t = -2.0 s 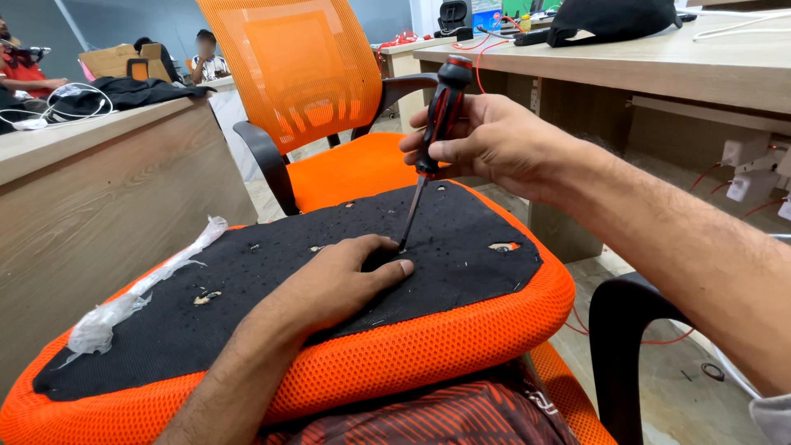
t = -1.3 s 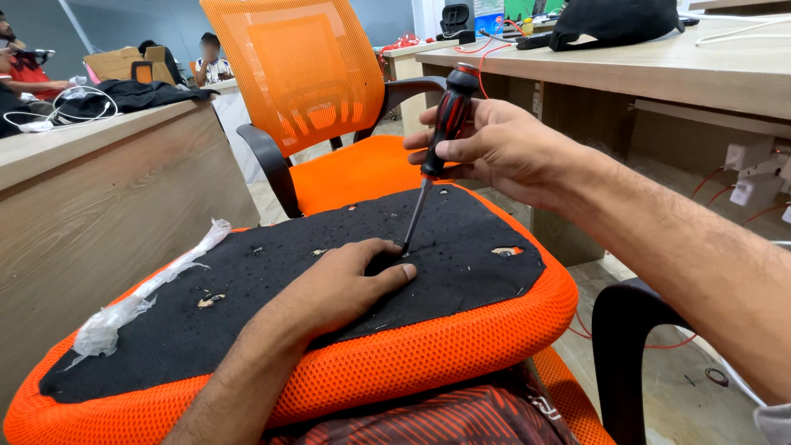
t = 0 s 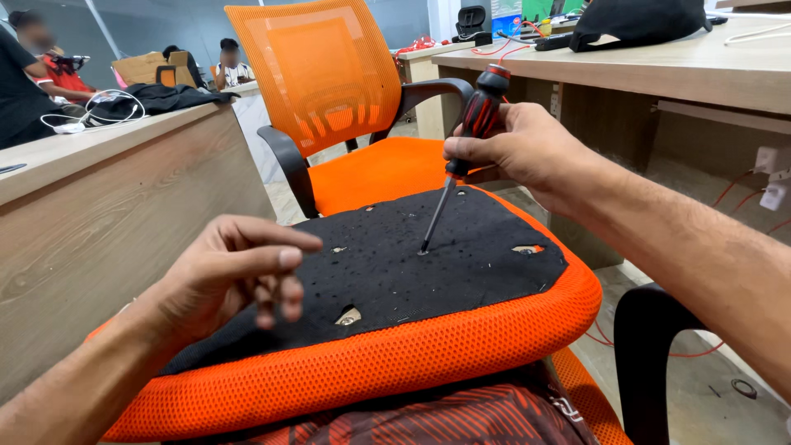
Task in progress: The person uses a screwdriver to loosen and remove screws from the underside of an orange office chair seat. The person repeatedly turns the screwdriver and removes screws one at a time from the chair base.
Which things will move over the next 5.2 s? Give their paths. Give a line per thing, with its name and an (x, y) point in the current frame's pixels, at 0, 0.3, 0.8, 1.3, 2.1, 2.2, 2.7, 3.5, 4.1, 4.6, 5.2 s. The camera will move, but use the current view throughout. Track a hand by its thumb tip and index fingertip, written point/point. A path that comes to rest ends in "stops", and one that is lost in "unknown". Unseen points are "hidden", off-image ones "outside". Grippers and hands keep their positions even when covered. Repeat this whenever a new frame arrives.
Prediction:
red and black screwdriver: (465, 151) (447, 149) (464, 155) (462, 152) (461, 151) (467, 155) (460, 153) (460, 153) (450, 149) (462, 142) (461, 145)
orange chair seat with black underside: (346, 293) (346, 293) (326, 297) (327, 296) (327, 296) (327, 297) (327, 296) (327, 294) (332, 286) (335, 286) (353, 301)
left hand: (293, 252)/(321, 240) (326, 261)/(330, 228) (362, 297)/(362, 266) stops
right hand: (455, 146)/(457, 137) (443, 156)/(444, 137) (449, 159)/(454, 141) (451, 153)/(449, 131) (446, 157)/(450, 142) (450, 155)/(458, 147) (446, 156)/(446, 134) (457, 153)/(451, 134) (445, 155)/(441, 141) (442, 146)/(456, 128) (443, 144)/(443, 127)

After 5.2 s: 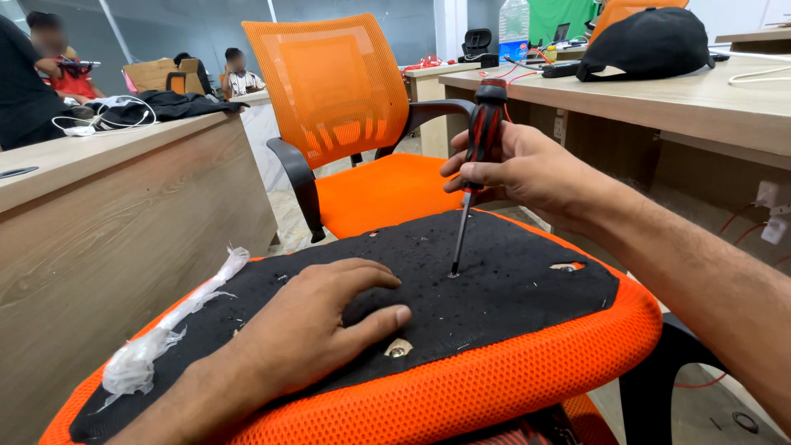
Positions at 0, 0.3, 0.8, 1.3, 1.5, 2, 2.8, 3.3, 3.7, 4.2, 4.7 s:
left hand: (403, 326)/(394, 294) (402, 317)/(395, 286) (457, 273)/(432, 266) (446, 278)/(444, 266) stops
right hand: (458, 167)/(458, 149) (454, 169)/(457, 156) (457, 167)/(456, 156) (453, 174)/(456, 159) (451, 181)/(456, 163) (455, 181)/(459, 161) (458, 177)/(461, 159) (463, 175)/(457, 158) (464, 178)/(457, 158) (465, 178)/(467, 164) (464, 176)/(467, 158)

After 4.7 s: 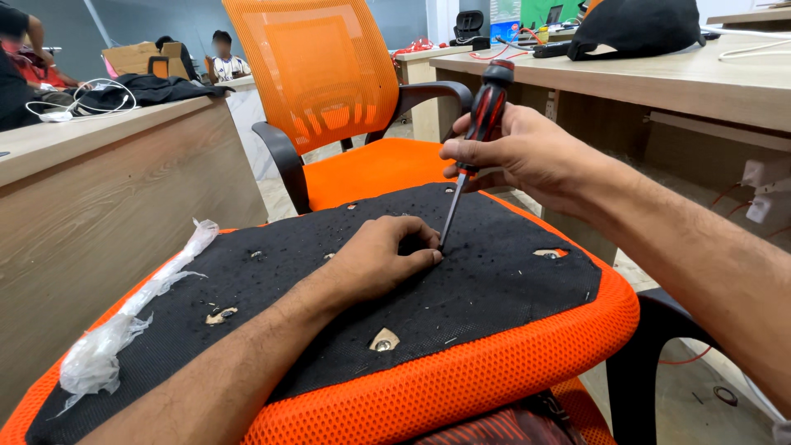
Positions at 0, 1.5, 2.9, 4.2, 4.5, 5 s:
red and black screwdriver: (473, 148) (450, 141) (463, 144) (397, 161) (388, 160) (411, 152)
left hand: (438, 259)/(432, 248) (437, 258)/(430, 252) (437, 257)/(431, 247) (368, 129)/(399, 137) (347, 109)/(386, 134) (383, 111)/(422, 141)
right hand: (452, 151)/(456, 134) (436, 151)/(430, 138) (441, 155)/(450, 140) (506, 107)/(489, 122) (565, 60)/(550, 117) (417, 183)/(414, 166)

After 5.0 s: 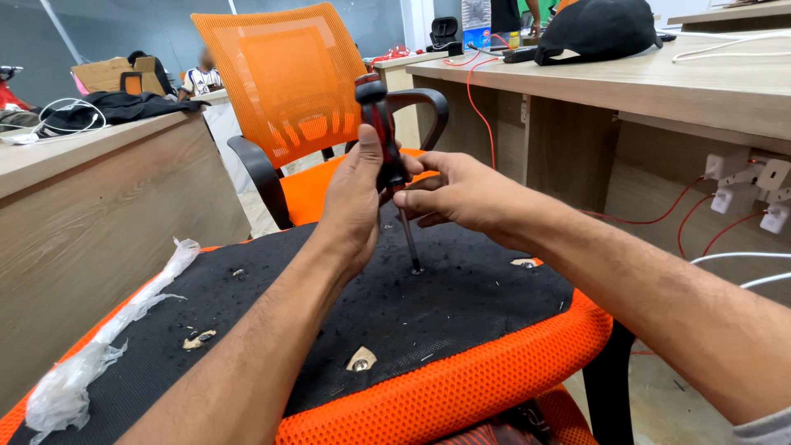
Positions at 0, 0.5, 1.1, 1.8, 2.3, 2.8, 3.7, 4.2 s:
red and black screwdriver: (392, 167) (435, 162) (439, 167) (449, 163) (442, 163) (432, 163) (443, 162) (452, 165)
left hand: (362, 128)/(403, 155) (422, 197)/(421, 187) (414, 279)/(412, 269) stops
right hand: (399, 197)/(396, 179) (417, 171)/(424, 163) (421, 169)/(416, 151) (428, 165)/(431, 156) (429, 166)/(425, 154) (420, 169)/(423, 151) (432, 168)/(433, 154) (429, 165)/(434, 155)

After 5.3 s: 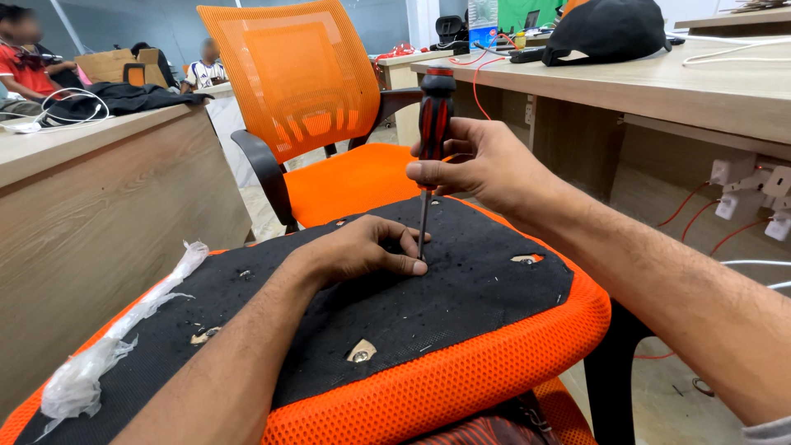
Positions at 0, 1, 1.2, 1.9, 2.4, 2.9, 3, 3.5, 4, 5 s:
red and black screwdriver: (430, 158) (444, 157) (443, 157) (446, 162) (450, 165) (460, 167) (454, 162) (446, 163) (458, 163) (458, 167)
left hand: (423, 273)/(408, 272) (420, 272)/(415, 270) (416, 272)/(417, 269) (415, 273)/(421, 270) (415, 275)/(421, 271) (418, 275)/(420, 274) (422, 275)/(421, 274) (421, 278)/(419, 272) (424, 275)/(415, 272) (401, 249)/(401, 242)
right hand: (418, 174)/(418, 154) (419, 169)/(424, 147) (425, 165)/(427, 147) (428, 165)/(427, 153) (435, 164)/(442, 154) (441, 153)/(441, 154) (442, 151)/(434, 147) (434, 157)/(431, 145) (446, 152)/(450, 146) (451, 154)/(444, 135)

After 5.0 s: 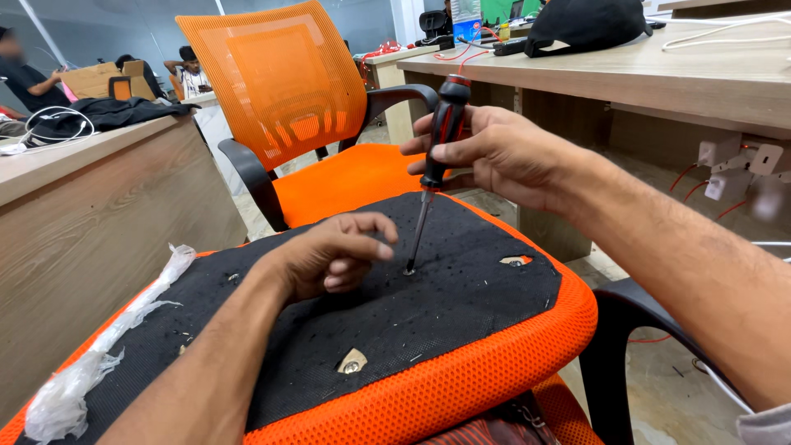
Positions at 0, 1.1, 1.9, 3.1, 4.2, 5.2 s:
left hand: (385, 249)/(386, 242) (401, 262)/(399, 260) (400, 270)/(400, 259) stops

